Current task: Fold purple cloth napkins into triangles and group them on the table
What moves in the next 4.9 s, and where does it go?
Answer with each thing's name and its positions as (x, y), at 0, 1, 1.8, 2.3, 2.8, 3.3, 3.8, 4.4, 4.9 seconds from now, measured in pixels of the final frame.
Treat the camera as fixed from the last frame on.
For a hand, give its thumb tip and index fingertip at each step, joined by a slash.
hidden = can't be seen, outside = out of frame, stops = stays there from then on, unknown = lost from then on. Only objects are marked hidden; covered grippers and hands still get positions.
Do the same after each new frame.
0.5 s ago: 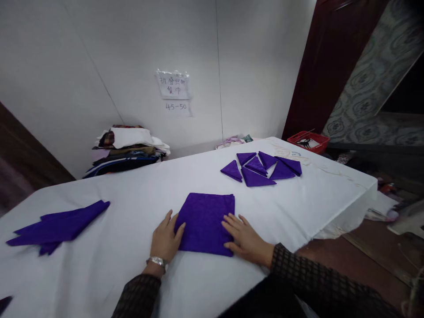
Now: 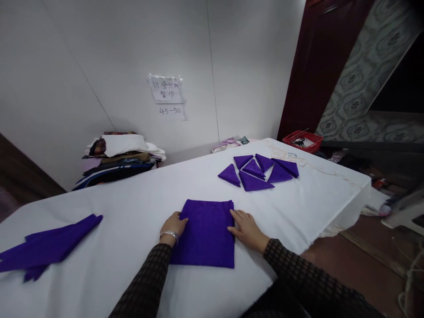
purple cloth napkin: (205, 231) (186, 242) (189, 241) (184, 238) (184, 240) (196, 238) (203, 236) (199, 231) (203, 232)
left hand: (186, 218)/(181, 214) (154, 242)/(144, 234) (178, 235)/(171, 224) (194, 264)/(190, 242) (162, 299)/(179, 268) (204, 281)/(211, 265) (214, 273)/(218, 258) (175, 281)/(187, 269) (200, 266)/(203, 264)
right hand: (229, 228)/(229, 211) (207, 209)/(202, 197) (196, 217)/(198, 203) (204, 266)/(199, 239) (218, 258)/(208, 241) (234, 217)/(222, 215) (234, 253)/(219, 255) (234, 228)/(222, 228) (235, 255)/(220, 234)

